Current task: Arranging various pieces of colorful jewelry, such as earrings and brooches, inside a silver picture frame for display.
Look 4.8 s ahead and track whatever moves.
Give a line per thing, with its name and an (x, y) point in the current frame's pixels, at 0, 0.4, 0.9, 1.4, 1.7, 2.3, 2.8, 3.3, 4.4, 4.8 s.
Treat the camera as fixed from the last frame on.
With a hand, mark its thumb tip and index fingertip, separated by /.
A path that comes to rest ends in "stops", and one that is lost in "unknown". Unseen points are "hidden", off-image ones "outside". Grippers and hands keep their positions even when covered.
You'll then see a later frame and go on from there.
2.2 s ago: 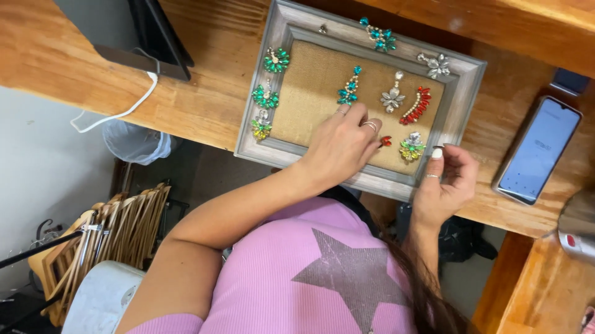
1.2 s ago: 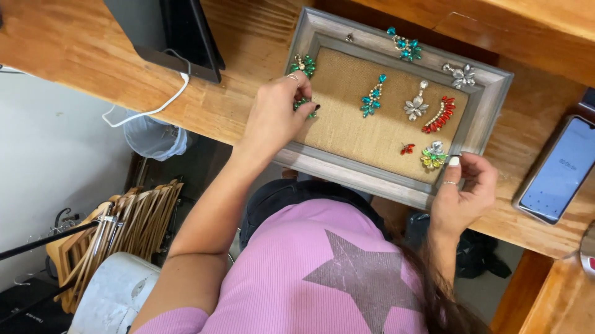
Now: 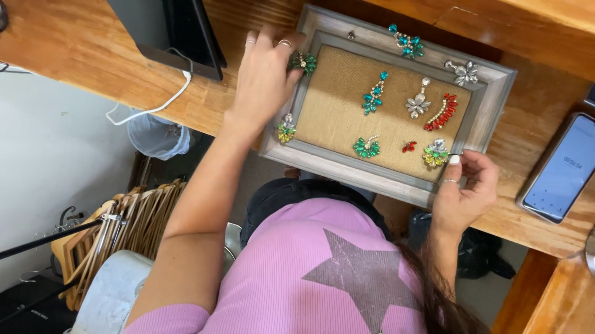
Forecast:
green fan earring: (303, 63) (309, 67) (338, 101) (376, 139) (372, 145) (337, 131) stops
yellow-green jeweled earring: (285, 130) (285, 130) (285, 130) (285, 130) hidden hidden hidden (280, 118) (346, 74) (347, 72)
left hand: (298, 72)/(302, 36) (303, 78)/(307, 60) (340, 101)/(337, 94) (376, 140)/(376, 134) (361, 136)/(369, 130) (342, 113)/(359, 87) (347, 109)/(362, 93) (289, 127)/(283, 110) (346, 64)/(353, 57) (336, 70)/(345, 63)
right hand: (460, 163)/(467, 153) (460, 162)/(467, 155) (460, 164)/(467, 156) (380, 151)/(396, 128) (374, 146)/(383, 130) (349, 144)/(349, 128) (398, 149)/(401, 140) (437, 156)/(442, 153) (423, 158)/(426, 155) (425, 157)/(426, 154)

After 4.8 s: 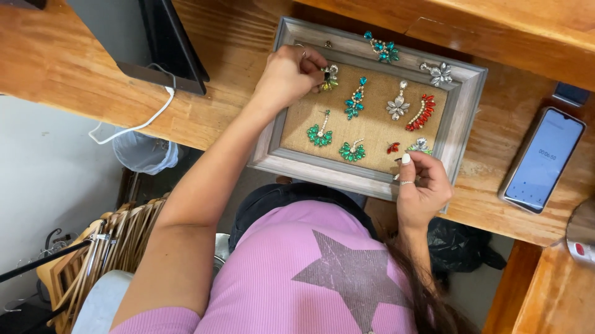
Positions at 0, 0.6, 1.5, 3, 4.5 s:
small silver stud: (328, 44) (328, 44) hidden (305, 118) (305, 118)
teal drop earring: (383, 48) (383, 48) (383, 48) (375, 98) (377, 105)
silver flower earring: (439, 72) (439, 72) (439, 72) (439, 72) (367, 144)
left hand: (317, 78)/(326, 71) (313, 53)/(323, 38) (307, 120)/(308, 100) (301, 151)/(302, 139) (350, 190)/(352, 152)
right hand: (408, 157)/(409, 154) (413, 163)/(416, 159) (426, 78)/(422, 69) (383, 90)/(392, 78) (371, 136)/(377, 133)

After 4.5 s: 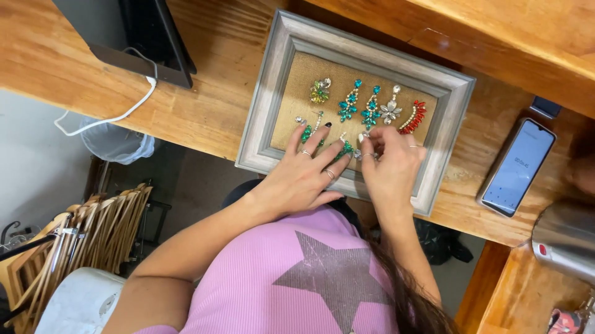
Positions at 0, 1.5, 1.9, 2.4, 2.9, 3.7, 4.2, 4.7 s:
green fan earring: (311, 135) (311, 135) (311, 135) (311, 135) (311, 135) (311, 135) (311, 135) (317, 146)
yellow-green jeweled earring: (320, 91) (320, 91) (321, 91) (285, 64) (288, 57) stops
small silver stud: (299, 120) (299, 120) (299, 120) (299, 120) (299, 120) (282, 105) (276, 104) (270, 102)
left hand: (343, 195)/(347, 157) (303, 106)/(303, 83) (316, 104)/(325, 83) (270, 75)/(285, 53) (286, 74)/(274, 57) (281, 112)/(287, 102) (297, 108)/(302, 96) (322, 126)/(322, 122)
right hand: (365, 141)/(372, 138) (423, 165)/(433, 158) (428, 166)/(438, 159) (423, 166)/(441, 156) (425, 166)/(444, 158) (426, 163)/(446, 158) (426, 164)/(444, 158) (428, 167)/(442, 162)

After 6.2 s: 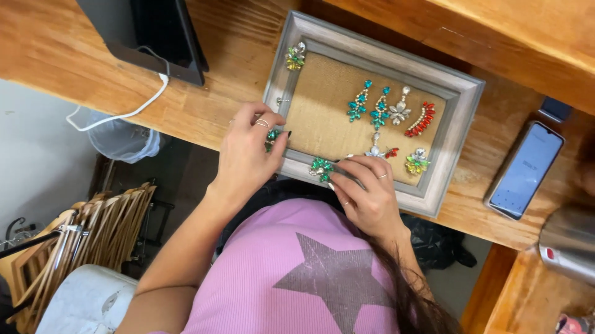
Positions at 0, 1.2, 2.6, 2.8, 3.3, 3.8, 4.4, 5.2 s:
green fan earring: (322, 169) (311, 162) (300, 162) stops
teal drop earring: (380, 109) (380, 109) (380, 109) (380, 109) (380, 109) (380, 109) (375, 114) (408, 72)
silver flower earring: (375, 149) (343, 177) (350, 180) stops
teal drop earring: (359, 103) (359, 103) (359, 103) (359, 103) (359, 103) (363, 105) (359, 55) (362, 49)
yellow-green jeweled earring: (416, 162) (416, 162) (414, 157) (411, 164) (450, 143) stops
left hand: (282, 135)/(280, 124) (312, 166)/(308, 155) (348, 198)/(359, 180) (348, 197)/(354, 182) (346, 167)/(354, 158) (354, 107)/(363, 101) (343, 49)/(355, 42) (355, 53)/(360, 37)
right hand: (333, 181)/(331, 176) (341, 176)/(343, 174) (415, 163)/(427, 152) (402, 165)/(414, 159) (458, 142)/(464, 140) (407, 132)/(421, 118) (379, 92)/(379, 87) (403, 96)/(409, 89)

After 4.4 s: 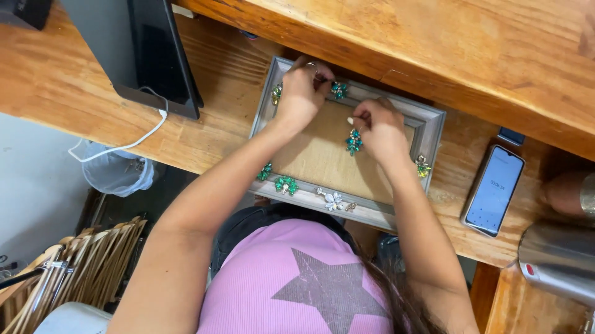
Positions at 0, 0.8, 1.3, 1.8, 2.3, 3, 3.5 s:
teal drop earring: (354, 140) (380, 103) stops
silver flower earring: (376, 137) (377, 139) (421, 119) stops
curved red jeweled ear cuff: (396, 143) (396, 143) (396, 143) (394, 146) (387, 213) stops
yellow-green jeweled earring: (422, 167) (422, 167) (422, 167) (422, 167) (422, 167) (416, 167) (394, 134)
left hand: (322, 85)/(332, 80) (332, 88)/(336, 76) (342, 177)/(348, 151) (330, 209)/(326, 187) (321, 207)/(317, 191) (335, 197)/(337, 179) (327, 194)/(330, 192)
right hand: (356, 121)/(356, 117) (378, 124)/(383, 118) (438, 110)/(445, 111) (391, 153)/(392, 143) (372, 214)/(371, 208) (410, 166)/(420, 163) (402, 135)/(401, 127)

